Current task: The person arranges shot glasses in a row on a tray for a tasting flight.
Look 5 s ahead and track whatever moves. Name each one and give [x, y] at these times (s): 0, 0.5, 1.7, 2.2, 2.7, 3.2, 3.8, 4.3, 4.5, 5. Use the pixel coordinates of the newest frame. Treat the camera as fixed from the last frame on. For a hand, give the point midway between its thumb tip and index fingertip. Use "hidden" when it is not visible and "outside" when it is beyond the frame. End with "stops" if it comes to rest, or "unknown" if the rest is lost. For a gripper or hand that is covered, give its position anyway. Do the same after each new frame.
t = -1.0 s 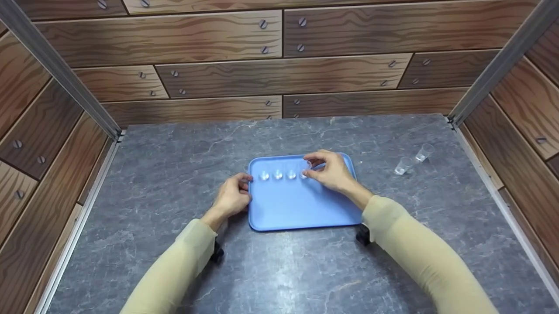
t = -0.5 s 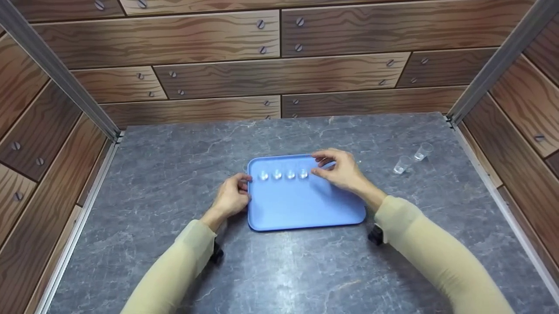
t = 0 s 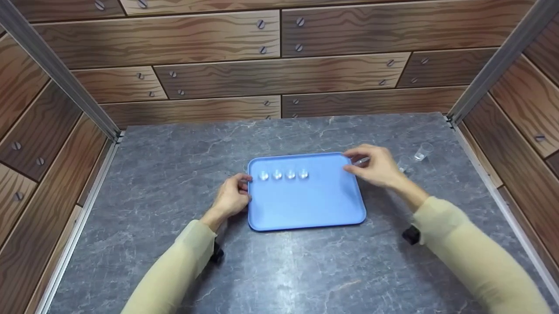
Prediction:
clear shot glass: [403, 167] [403, 167] [401, 166] [401, 166] [394, 165] [368, 162] [331, 167] [320, 169] stops
right hand: [351, 166] [391, 161] [407, 165] [406, 165] [400, 163] [374, 162] [338, 166] [326, 167] stops

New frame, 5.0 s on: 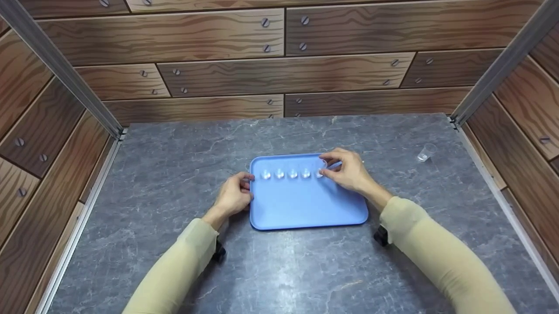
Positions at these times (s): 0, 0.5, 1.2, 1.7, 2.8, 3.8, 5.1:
clear shot glass: [425, 154] [425, 154] [425, 154] [425, 154] [427, 154] [371, 159] [336, 170]
right hand: [327, 169] [339, 166] [391, 156] [426, 151] [432, 153] [377, 158] [342, 169]

